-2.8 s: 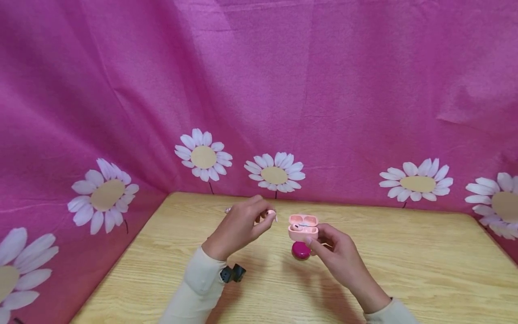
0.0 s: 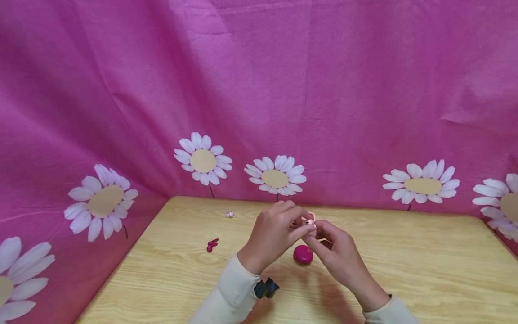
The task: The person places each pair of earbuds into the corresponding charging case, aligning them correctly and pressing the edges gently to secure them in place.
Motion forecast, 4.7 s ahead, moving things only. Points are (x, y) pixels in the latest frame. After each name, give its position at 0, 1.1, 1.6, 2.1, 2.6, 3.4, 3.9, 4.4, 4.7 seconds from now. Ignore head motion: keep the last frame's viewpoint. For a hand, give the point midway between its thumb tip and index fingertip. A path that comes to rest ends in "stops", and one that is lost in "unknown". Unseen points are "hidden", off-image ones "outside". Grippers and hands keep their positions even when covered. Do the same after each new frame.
left hand: (314, 222) (313, 221) (312, 222) (312, 221) (311, 218) (304, 212) stops
right hand: (305, 230) (306, 229) (306, 230) (306, 229) (308, 228) (314, 225) (318, 215) stops

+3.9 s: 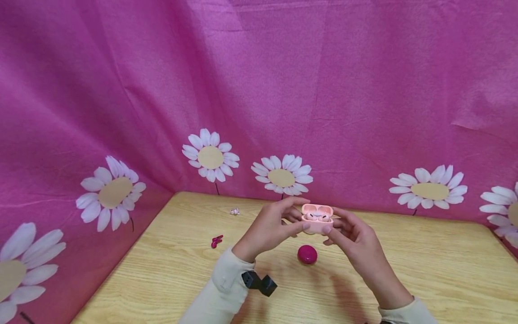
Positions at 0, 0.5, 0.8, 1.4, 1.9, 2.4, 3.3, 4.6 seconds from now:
peach-pink rectangular charging case: (317, 220) (318, 219) (318, 218) (317, 219) (317, 219) (318, 219) (317, 220) (316, 230)
left hand: (311, 212) (311, 210) (310, 211) (310, 211) (311, 211) (311, 210) (311, 211) (310, 224)
right hand: (326, 215) (327, 214) (327, 214) (328, 214) (327, 213) (328, 214) (328, 214) (321, 228)

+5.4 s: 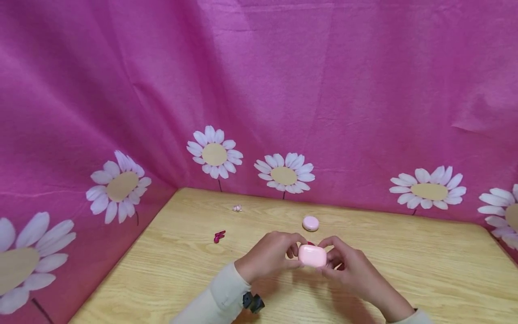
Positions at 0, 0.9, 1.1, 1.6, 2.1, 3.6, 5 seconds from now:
peach-pink rectangular charging case: (312, 256) (309, 280) (307, 282) stops
left hand: (307, 252) (303, 276) (301, 279) (301, 280) (301, 280) (301, 280) (303, 239)
right hand: (318, 255) (314, 278) (314, 281) (314, 282) (314, 284) (313, 283) (316, 244)

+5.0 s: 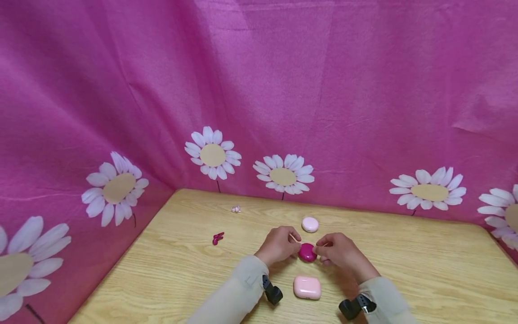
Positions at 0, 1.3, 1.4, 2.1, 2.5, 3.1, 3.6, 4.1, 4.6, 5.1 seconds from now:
round magenta charging case: (308, 253) (307, 247) (307, 245) (308, 227) (311, 219) (316, 216) stops
left hand: (302, 241) (302, 238) (302, 236) (304, 219) (305, 211) (310, 209) (309, 207) (308, 206) (310, 209) (311, 209)
right hand: (315, 246) (313, 242) (314, 240) (316, 222) (317, 214) (324, 211) stops

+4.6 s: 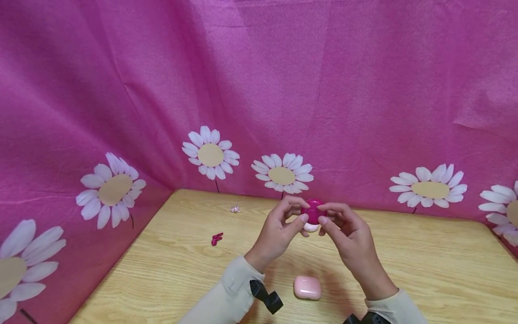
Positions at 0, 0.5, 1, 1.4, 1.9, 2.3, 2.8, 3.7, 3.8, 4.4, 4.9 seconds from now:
left hand: (309, 208) (310, 209) (311, 207) (310, 206) (310, 206) (310, 205) (310, 206) (311, 207) (310, 206) (285, 199) (258, 194)

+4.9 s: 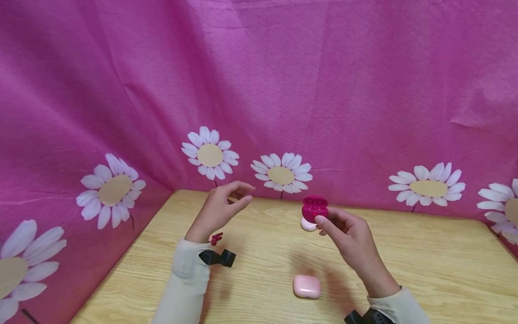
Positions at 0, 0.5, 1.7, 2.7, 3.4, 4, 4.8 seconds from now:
magenta earbud: (215, 241) (215, 241) (215, 241) (216, 242) (218, 240) (217, 238) (231, 215)
left hand: (257, 194) (232, 208) (218, 235) (219, 236) (220, 238) (219, 233) (235, 218)

